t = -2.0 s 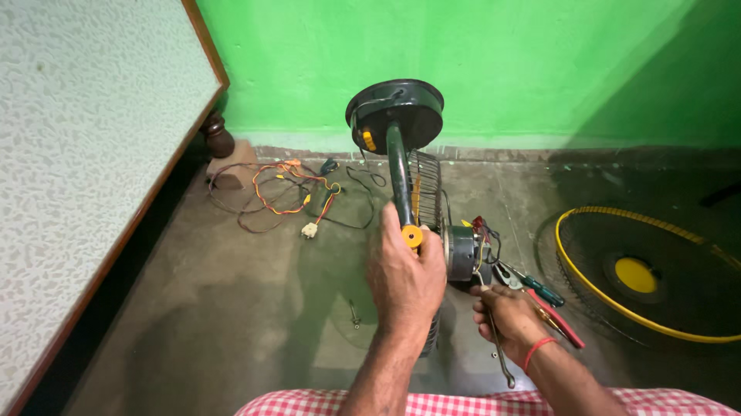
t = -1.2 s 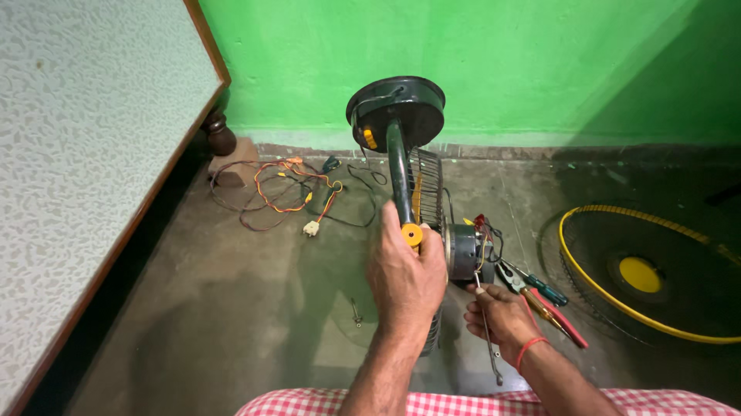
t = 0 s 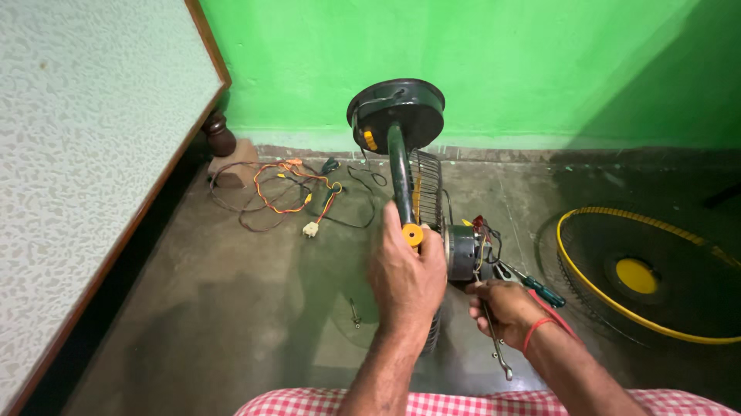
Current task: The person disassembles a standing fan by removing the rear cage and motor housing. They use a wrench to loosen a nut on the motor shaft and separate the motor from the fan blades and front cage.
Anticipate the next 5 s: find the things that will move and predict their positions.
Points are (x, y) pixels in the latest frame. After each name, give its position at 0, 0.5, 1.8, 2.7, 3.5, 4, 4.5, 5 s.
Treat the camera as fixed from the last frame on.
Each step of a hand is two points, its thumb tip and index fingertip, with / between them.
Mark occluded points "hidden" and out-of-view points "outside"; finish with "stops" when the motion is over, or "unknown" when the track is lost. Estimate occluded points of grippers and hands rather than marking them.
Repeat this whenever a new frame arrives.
silver ring wrench: (491, 326) (492, 325) (482, 323) (484, 329) (509, 305) (493, 329) (483, 344) (475, 348)
right hand: (477, 288)/(467, 289) (479, 287)/(467, 289) (477, 294)/(468, 289) (476, 290)/(467, 292) (482, 276)/(472, 285) (485, 292)/(475, 297) (470, 304)/(464, 308) (461, 312)/(452, 314)

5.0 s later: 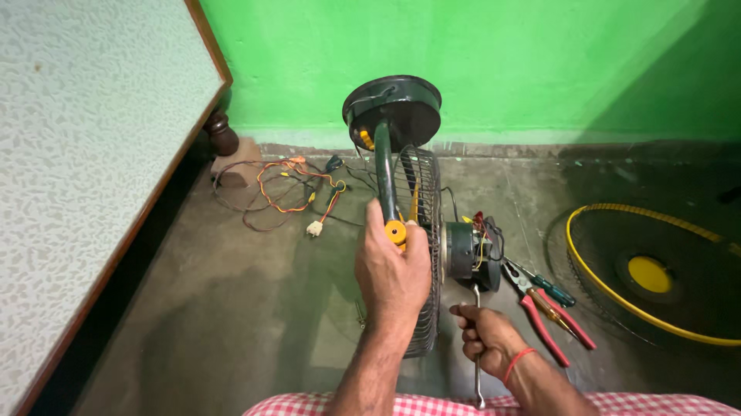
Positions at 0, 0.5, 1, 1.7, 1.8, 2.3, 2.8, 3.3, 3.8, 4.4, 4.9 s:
dark green fan with yellow blades: (420, 220) (422, 221) (422, 228) (423, 229) (423, 229) (424, 229) (422, 230) (424, 231) (422, 236) (421, 243) (421, 251)
silver ring wrench: (478, 346) (472, 354) (467, 352) (464, 355) (464, 355) (460, 361) (465, 358) (484, 348) (517, 327) (525, 323) (529, 330)
left hand: (411, 224)/(390, 206) (409, 221)/(391, 218) (402, 220)/(392, 220) (401, 220)/(389, 215) (401, 220)/(390, 215) (399, 218)/(386, 210) (393, 213)/(384, 218) (386, 220)/(380, 220) (384, 243)/(375, 238) (384, 263)/(373, 255) (377, 285)/(367, 279)
right hand: (464, 309)/(455, 311) (466, 329)/(446, 323) (456, 322)/(440, 321) (452, 320)/(440, 327) (453, 321)/(440, 325) (451, 334)/(430, 337) (453, 305)/(451, 327) (473, 293)/(474, 315) (496, 276)/(502, 296) (500, 277)/(510, 293) (502, 282)/(507, 294)

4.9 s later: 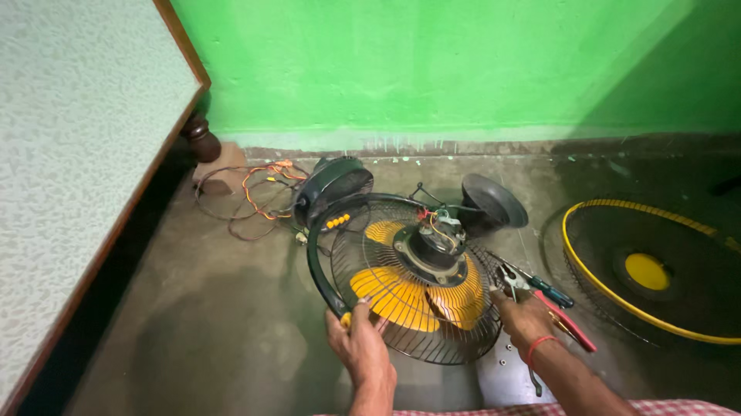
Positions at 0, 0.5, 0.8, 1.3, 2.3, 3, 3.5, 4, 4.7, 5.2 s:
dark green fan with yellow blades: (409, 261) (410, 270) (410, 275) stops
silver ring wrench: (522, 339) (527, 345) (527, 344) (503, 331) (448, 339) (438, 325) (436, 319) (442, 313) (438, 317) (406, 326)
left hand: (362, 301)/(352, 295) (365, 324)/(353, 315) (363, 332)/(358, 327) (361, 342)/(352, 350) (398, 308)/(385, 285) (396, 298)/(399, 266) (396, 296)/(400, 255) (401, 292)/(399, 259) (396, 286)/(399, 259) (397, 286)/(401, 260)
right hand: (493, 290)/(499, 302) (498, 300)/(507, 312) (505, 298)/(507, 311) (495, 303)/(485, 299) (436, 315)/(428, 312) (430, 305)/(425, 305) (427, 298)/(422, 299) (433, 293)/(426, 294) (425, 297)/(419, 299) (405, 299)/(399, 304)

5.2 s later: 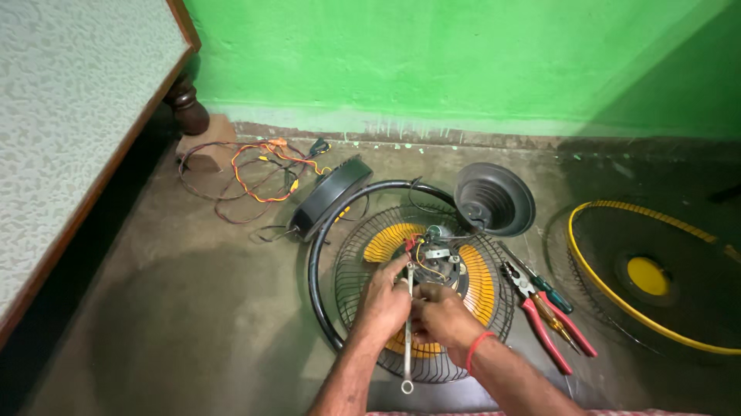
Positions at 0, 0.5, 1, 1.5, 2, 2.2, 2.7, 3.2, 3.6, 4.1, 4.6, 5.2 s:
silver ring wrench: (409, 328) (432, 325) (442, 321) (399, 327) (395, 331) (417, 328) (453, 314) (421, 327) (387, 322) (434, 324) (447, 318) (458, 311)
left hand: (401, 285)/(406, 256) (399, 278)/(405, 253) (402, 277)/(408, 254) (400, 280)/(407, 254) (401, 273)/(408, 254) stops
right hand: (408, 299)/(401, 303) (418, 297)/(416, 307) (425, 299)/(420, 306) (412, 304)/(396, 304) (401, 305)/(395, 309) (415, 301)/(409, 310) (436, 295)/(426, 301) (419, 299)/(413, 311) (395, 303)/(383, 300) (425, 300)/(415, 307) (433, 299)/(423, 307) (439, 292)/(437, 306)

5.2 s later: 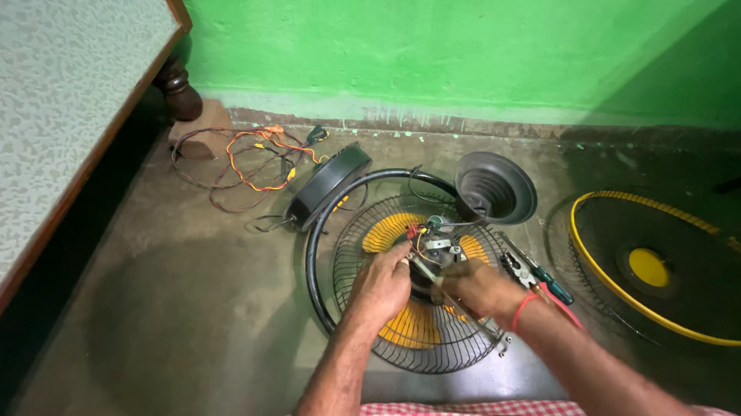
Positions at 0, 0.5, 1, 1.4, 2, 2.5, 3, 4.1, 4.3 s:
silver ring wrench: (457, 303) (389, 317) (412, 321) (454, 305) (414, 320) (407, 324) (459, 301) (402, 323) (427, 323)
right hand: (439, 283)/(436, 297) (399, 291)/(386, 297) (409, 295)/(402, 304) (441, 289)/(429, 295) (412, 291)/(405, 303) (409, 298)/(400, 309) (445, 284)/(438, 297) (406, 297)/(396, 304) (422, 295)/(413, 306)

